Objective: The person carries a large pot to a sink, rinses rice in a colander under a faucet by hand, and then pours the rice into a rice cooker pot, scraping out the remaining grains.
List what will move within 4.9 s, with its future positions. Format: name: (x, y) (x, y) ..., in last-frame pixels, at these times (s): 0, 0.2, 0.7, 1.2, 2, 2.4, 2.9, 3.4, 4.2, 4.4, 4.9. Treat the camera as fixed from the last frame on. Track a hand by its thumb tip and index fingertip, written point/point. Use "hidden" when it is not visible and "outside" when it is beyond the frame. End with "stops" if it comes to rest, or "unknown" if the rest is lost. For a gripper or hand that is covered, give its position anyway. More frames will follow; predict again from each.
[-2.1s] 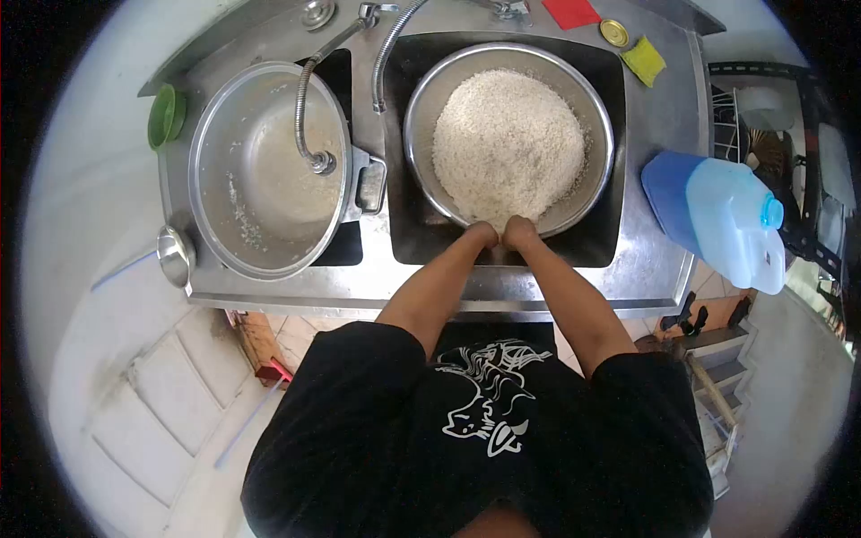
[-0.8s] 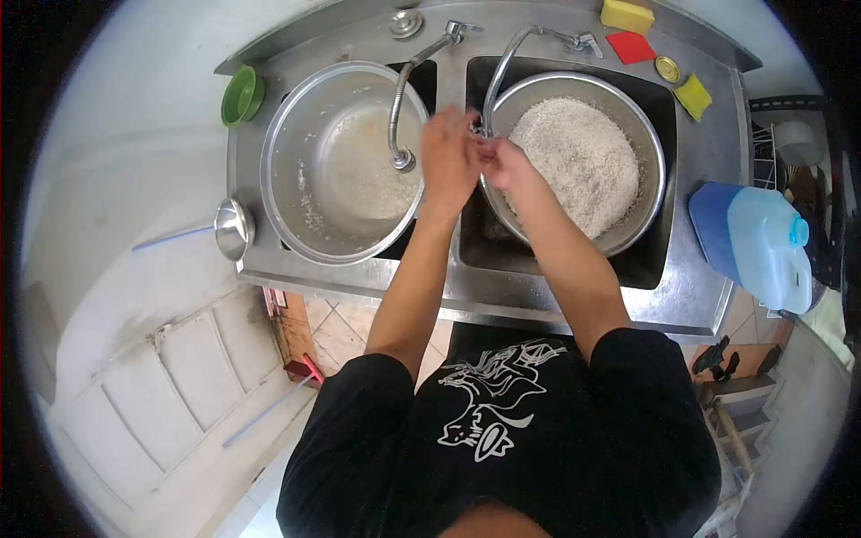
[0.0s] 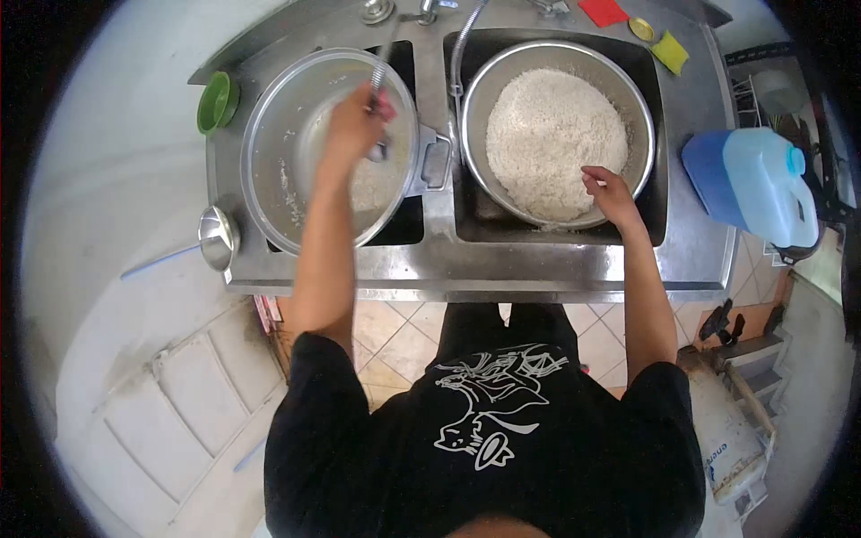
flexible faucet with spray head: (378, 78) (417, 90) (461, 95) (467, 91) (476, 82) (451, 89) (458, 85) (448, 84) (474, 56) (479, 52) (470, 51)
left hand: (380, 109)/(383, 98) (444, 119)/(439, 108) (503, 120)/(495, 112) (508, 115)/(499, 108) (522, 110)/(513, 100) (493, 122)/(488, 112) (499, 115)/(493, 109) (483, 125)/(476, 119) (520, 71)/(517, 72) (531, 72)/(526, 73) (518, 73)/(516, 78)
right hand: (585, 171)/(585, 164) (590, 174)/(588, 167) (575, 224)/(565, 220) (580, 223)/(571, 219) (600, 213)/(590, 205) (604, 212)/(595, 204) (539, 200)/(542, 197) (538, 205)/(541, 201) (556, 103)/(560, 94) (557, 112)/(568, 98) (552, 127)/(562, 113)

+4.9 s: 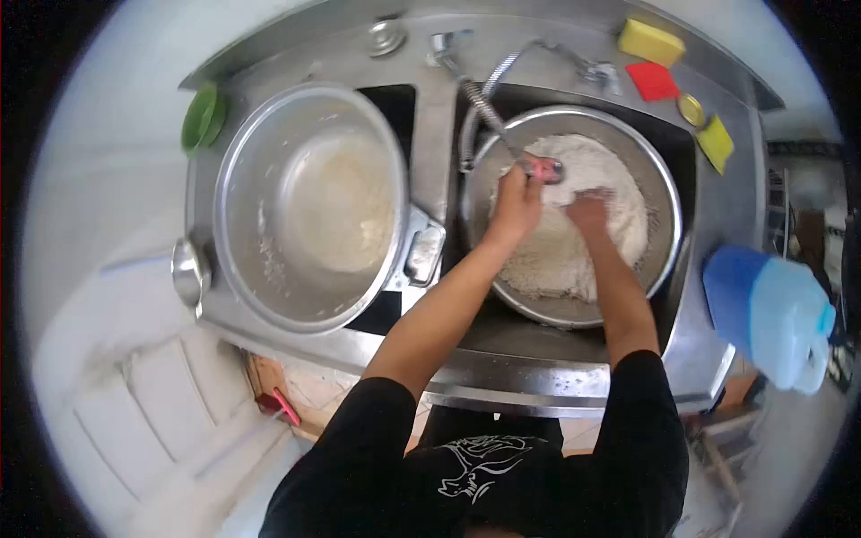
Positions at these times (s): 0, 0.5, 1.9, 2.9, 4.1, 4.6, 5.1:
flexible faucet with spray head: (490, 116) (493, 118) (488, 138) (508, 118) (322, 127) (354, 147) (354, 147)
left hand: (542, 162)/(539, 166) (540, 171)/(534, 172) (544, 176)/(543, 176) (575, 146)/(573, 150) (289, 186)/(279, 168) (454, 255)/(446, 224) (499, 241)/(486, 234)
right hand: (563, 207)/(576, 191) (535, 236)/(553, 224) (574, 196)/(565, 189) (595, 243)/(589, 229) (613, 71)/(628, 84) (602, 44)/(605, 66) (666, 222)/(685, 199)

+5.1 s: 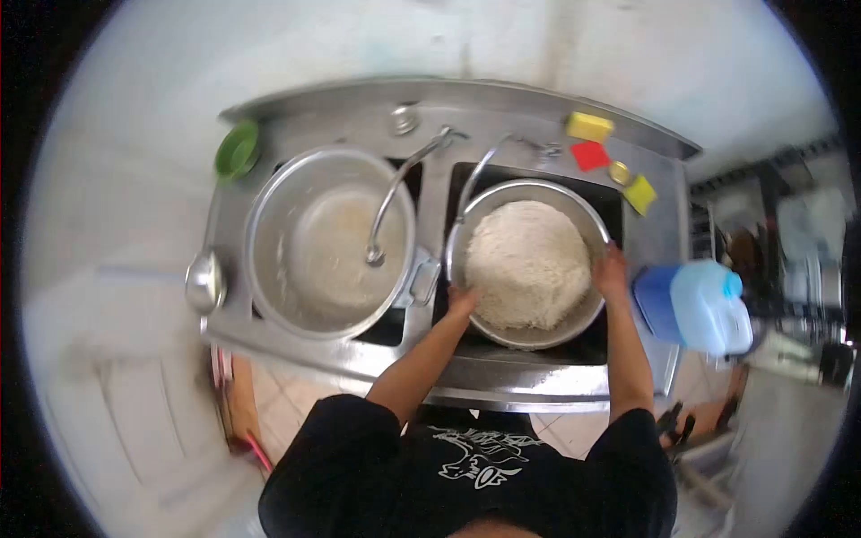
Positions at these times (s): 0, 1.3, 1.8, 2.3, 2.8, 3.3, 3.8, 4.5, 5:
steel colander of rice: (530, 264) (558, 285) (518, 327) (536, 296) (523, 300) (531, 325) (475, 270) (628, 374) (606, 376)
left hand: (475, 281)/(463, 278) (423, 277)/(441, 282) (408, 302)/(418, 302) (412, 301)/(405, 294) (414, 362)/(399, 344) (418, 368)/(396, 349) (389, 300)/(375, 286) (537, 428)/(507, 406) (512, 416)/(498, 396)
right hand: (599, 256)/(613, 237) (684, 244)/(686, 240) (626, 352)/(625, 346) (643, 375)/(646, 360) (637, 340)/(640, 333) (641, 330)/(645, 314) (629, 351)/(609, 328) (707, 392)/(701, 375) (686, 413)/(693, 397)

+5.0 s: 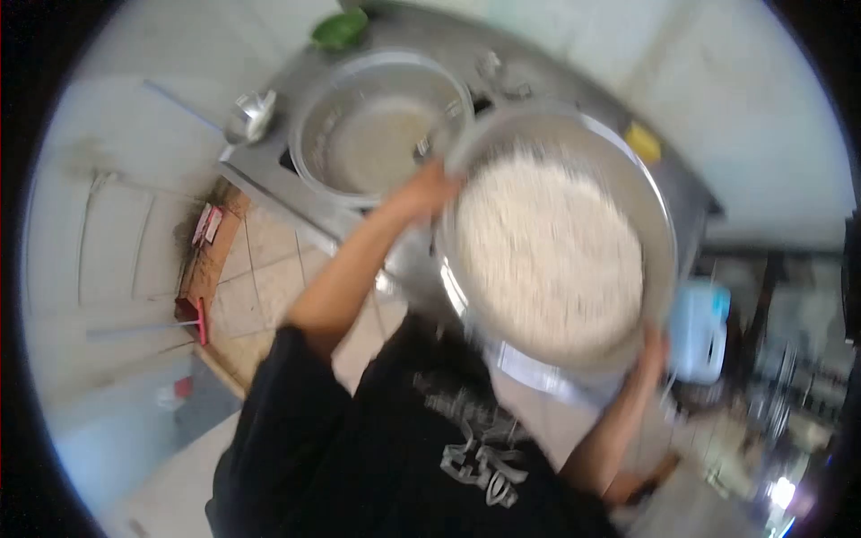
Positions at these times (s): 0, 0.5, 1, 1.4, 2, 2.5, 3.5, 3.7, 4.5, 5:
steel colander of rice: (556, 242) (555, 270) (563, 299) (564, 309) (566, 309) (567, 307) (580, 312) stops
left hand: (454, 179)/(447, 178) (483, 213)/(478, 216) (512, 255)/(512, 238) (520, 251)/(526, 239) (528, 253)/(535, 244) (531, 252)/(535, 242) (545, 265)/(547, 254) (549, 268)/(549, 251) (547, 265)/(549, 248) (540, 259)/(544, 248)
right hand: (637, 331)/(645, 329) (644, 354)/(646, 349) (635, 372)/(647, 374) (622, 384)/(631, 382) (620, 382)/(626, 381) (622, 377)/(632, 374) (634, 377)/(639, 374) (631, 373)/(636, 371) (635, 378)/(639, 377) (639, 385)/(644, 385)

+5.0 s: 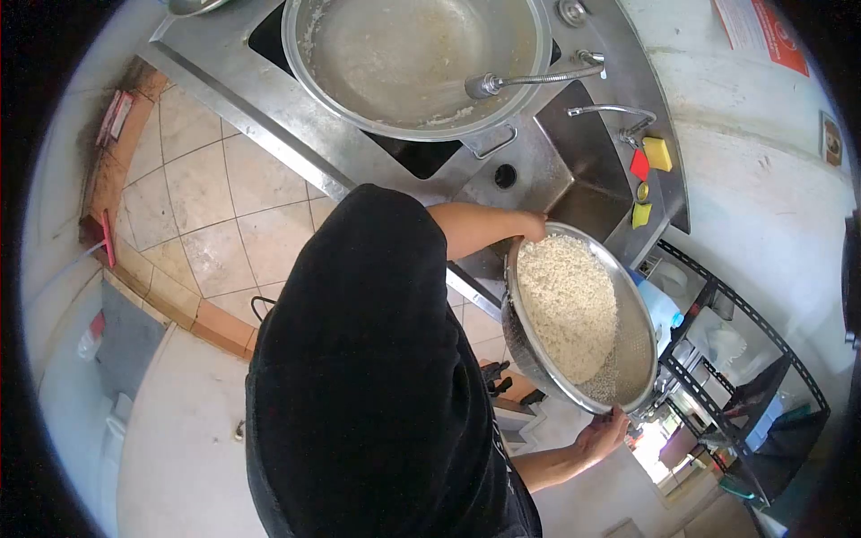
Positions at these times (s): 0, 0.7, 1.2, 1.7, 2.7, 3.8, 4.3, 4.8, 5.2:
steel colander of rice: (581, 319) (583, 322) (585, 324) (586, 325) (588, 328) (592, 328) stops
right hand: (616, 406)/(618, 404) (620, 407)/(624, 401) (618, 410)/(621, 406) (621, 411)/(623, 408) (631, 411)/(627, 417) (632, 413)/(632, 412) (639, 412)/(634, 422) (636, 416)/(631, 426) (632, 419)/(630, 419)

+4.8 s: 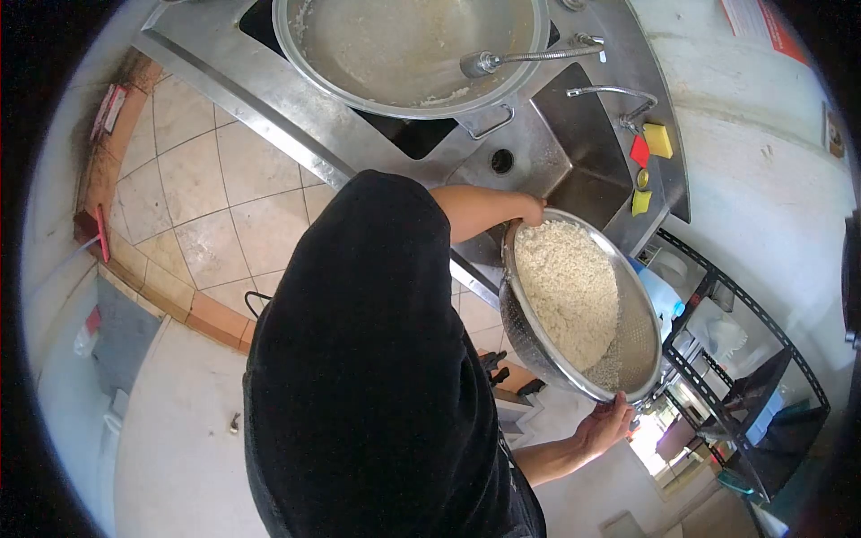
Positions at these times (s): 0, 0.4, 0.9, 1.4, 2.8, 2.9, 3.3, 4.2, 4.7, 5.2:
steel colander of rice: (583, 308) (581, 308) (575, 317) (554, 317) (558, 326) (555, 328) (593, 253) (630, 116) (591, 216) (590, 310)
left hand: (535, 220)/(540, 205) (535, 222)/(543, 200) (542, 218)/(552, 205) (585, 219)/(588, 198) (616, 254)/(603, 236) (617, 254)/(602, 237) (683, 176)/(661, 169) (639, 19)/(617, 14) (621, 108)/(609, 102) (629, 256)/(622, 249)
right hand: (625, 391)/(620, 402) (621, 394)/(620, 395) (595, 410)/(596, 407) (530, 393)/(523, 391) (517, 394)/(523, 392) (512, 397)/(517, 394) (524, 357)/(526, 354) (630, 234)/(631, 230) (576, 304)/(573, 300) (563, 357)/(561, 355)

